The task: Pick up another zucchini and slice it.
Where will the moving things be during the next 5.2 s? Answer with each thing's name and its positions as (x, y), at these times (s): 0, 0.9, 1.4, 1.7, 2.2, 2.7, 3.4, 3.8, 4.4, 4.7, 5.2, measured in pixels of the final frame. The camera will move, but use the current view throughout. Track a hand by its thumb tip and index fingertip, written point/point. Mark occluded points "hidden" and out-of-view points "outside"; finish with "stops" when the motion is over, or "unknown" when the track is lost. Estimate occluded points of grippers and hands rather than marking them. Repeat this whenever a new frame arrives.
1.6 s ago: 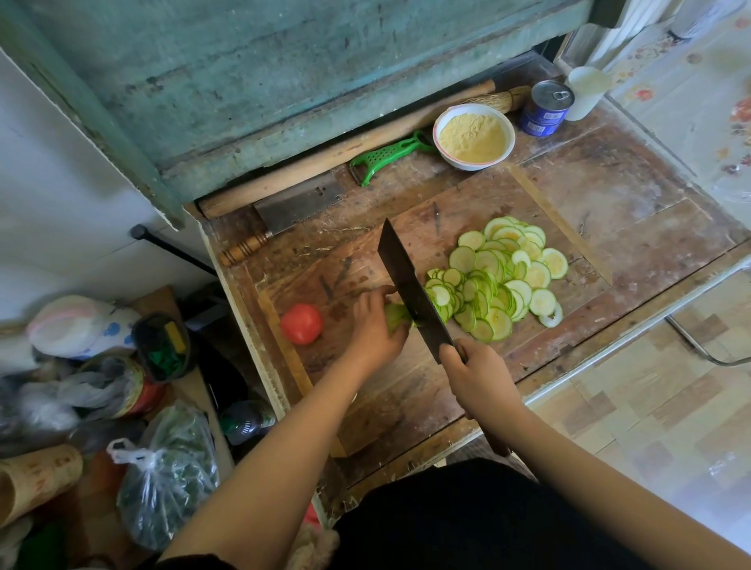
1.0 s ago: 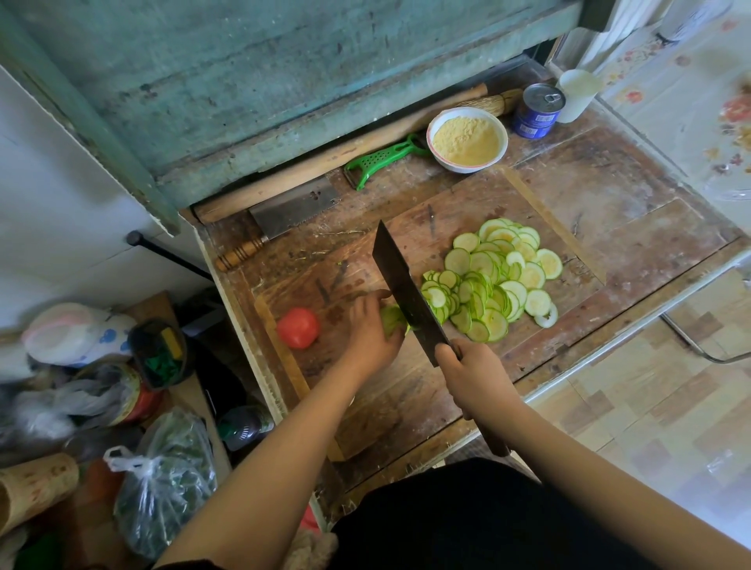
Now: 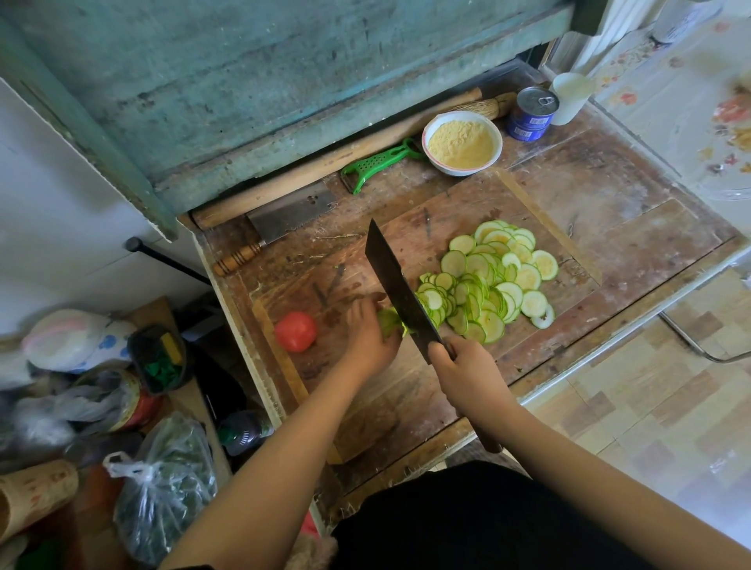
right hand: (433, 345)/(446, 366) (415, 334)/(428, 357) (429, 343)/(443, 365) (433, 352)/(446, 371) (439, 356)/(447, 381) (437, 356)/(447, 379) (417, 339)/(430, 363) (430, 342)/(439, 364) (431, 348)/(444, 372) (429, 348)/(441, 369) (412, 337)/(424, 361)

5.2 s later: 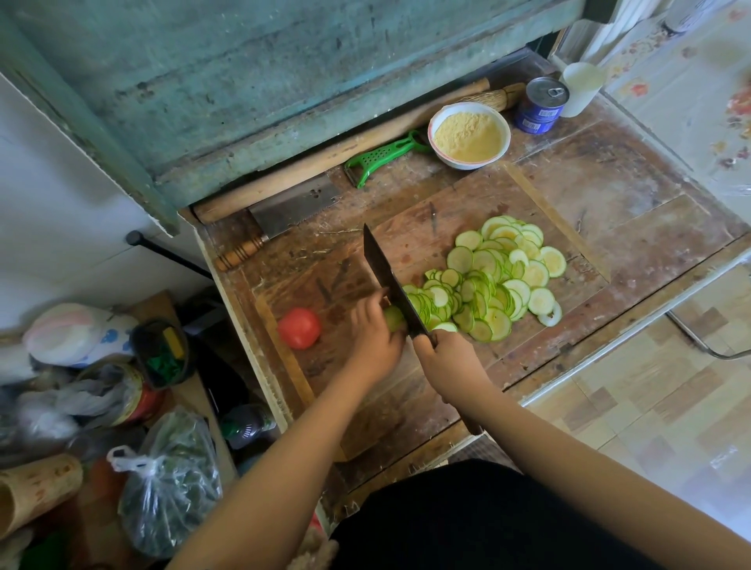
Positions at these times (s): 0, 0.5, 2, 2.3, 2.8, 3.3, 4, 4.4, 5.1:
left hand: (400, 326)/(381, 288) (398, 326)/(379, 294) (391, 326)/(375, 309) stops
right hand: (418, 336)/(430, 360) (434, 340)/(447, 363) (435, 349)/(450, 371) (430, 349)/(450, 374) (420, 341)/(431, 367) (425, 335)/(437, 359) (432, 346)/(445, 368) (427, 344)/(442, 369) (416, 334)/(424, 357)

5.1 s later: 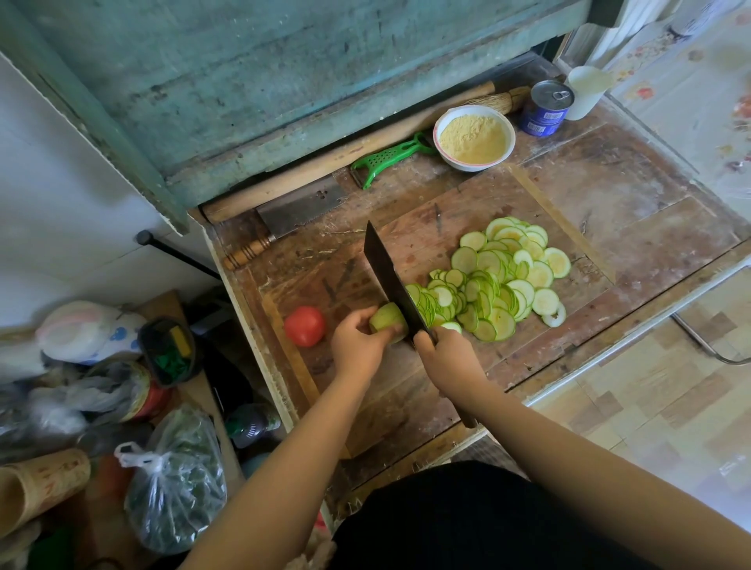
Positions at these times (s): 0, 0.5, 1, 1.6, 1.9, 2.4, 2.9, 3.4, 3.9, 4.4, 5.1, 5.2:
dark-bladed kitchen cleaver: (399, 291) (407, 294) (404, 294) (397, 296) (400, 297) (409, 293) (407, 295) (413, 315) (411, 300) (411, 299) (405, 310) (406, 308)
right hand: (420, 332)/(429, 355) (435, 346)/(451, 368) (431, 343)/(449, 367) (419, 339)/(428, 363) (420, 338)/(427, 361) (435, 344)/(450, 365) (433, 346)/(450, 370) (436, 360)/(445, 381) (437, 351)/(446, 377) (437, 351)/(448, 376) (427, 352)/(438, 377) (428, 348)/(439, 373)

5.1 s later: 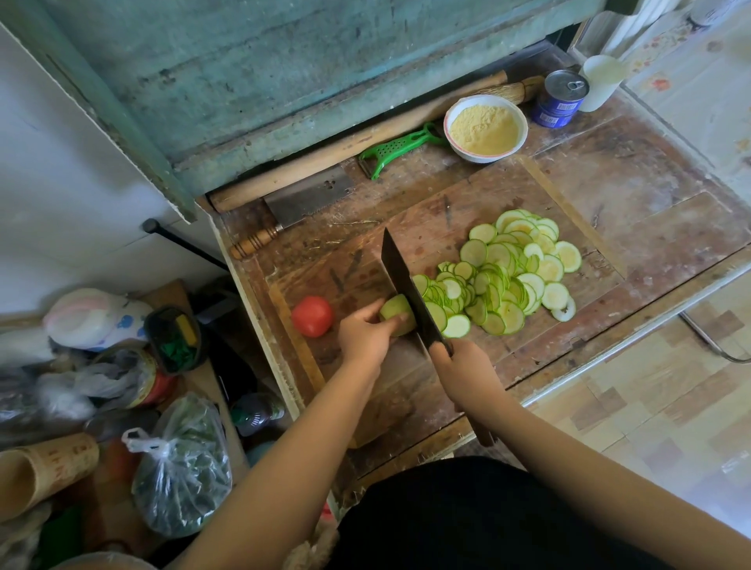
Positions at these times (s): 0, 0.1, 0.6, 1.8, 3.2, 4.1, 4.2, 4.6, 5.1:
dark-bladed kitchen cleaver: (414, 301) (415, 300) (419, 288) (408, 288) (415, 289) (406, 285) (407, 286) (409, 287) (413, 284)
right hand: (436, 344)/(447, 369) (437, 340)/(448, 365) (442, 333)/(464, 363) (430, 335)/(446, 361) (441, 338)/(463, 363) (431, 334)/(449, 358) (430, 330)/(446, 355) (431, 333)/(440, 357) (442, 337)/(464, 358)

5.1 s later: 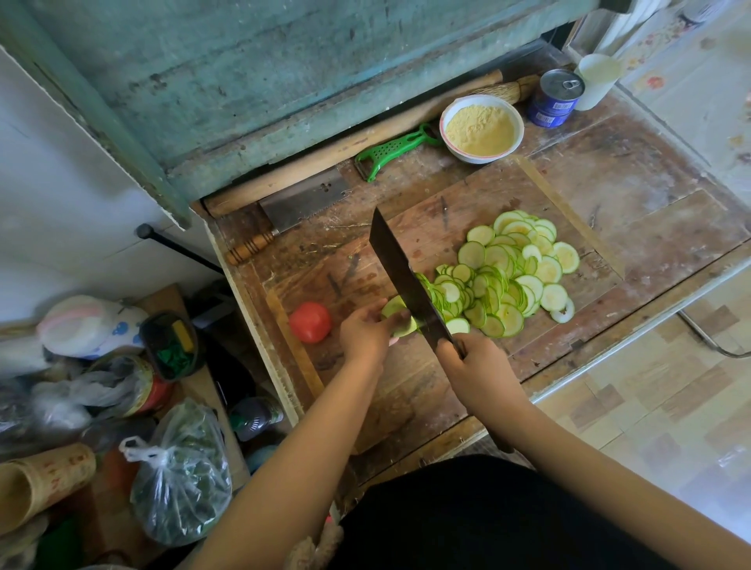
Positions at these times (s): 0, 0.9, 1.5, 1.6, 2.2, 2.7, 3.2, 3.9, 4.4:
right hand: (442, 343)/(464, 365) (426, 333)/(439, 358) (433, 334)/(449, 355) (436, 335)/(456, 358) (439, 340)/(458, 365) (426, 332)/(443, 358) (423, 329)/(435, 352) (442, 334)/(463, 356) (438, 333)/(459, 359)

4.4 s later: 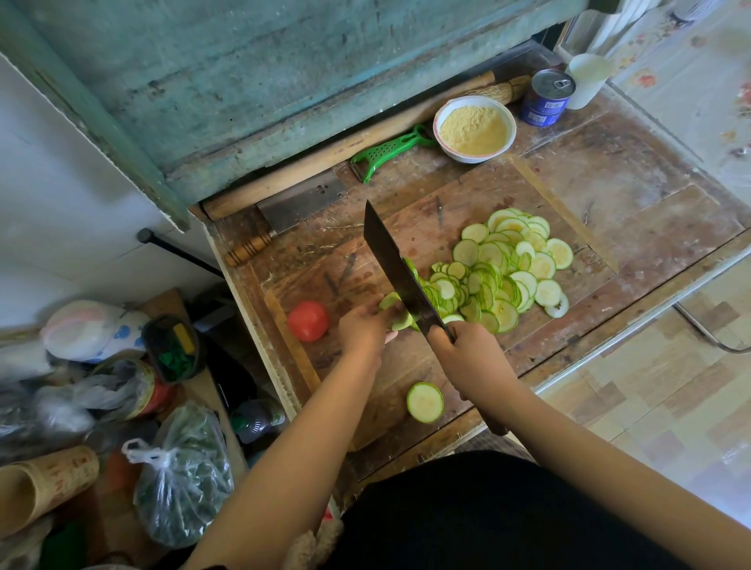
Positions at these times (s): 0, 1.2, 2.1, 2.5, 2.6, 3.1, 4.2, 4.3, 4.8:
dark-bladed kitchen cleaver: (405, 280) (410, 285) (403, 285) (399, 288) (399, 290) (407, 281) (390, 278) (390, 278) (398, 276)
right hand: (432, 329)/(452, 353) (438, 337)/(458, 359) (431, 336)/(452, 358) (423, 333)/(438, 354) (423, 336)/(438, 356) (437, 332)/(456, 354) (415, 323)/(429, 343) (414, 321)/(428, 340) (426, 323)/(445, 342)

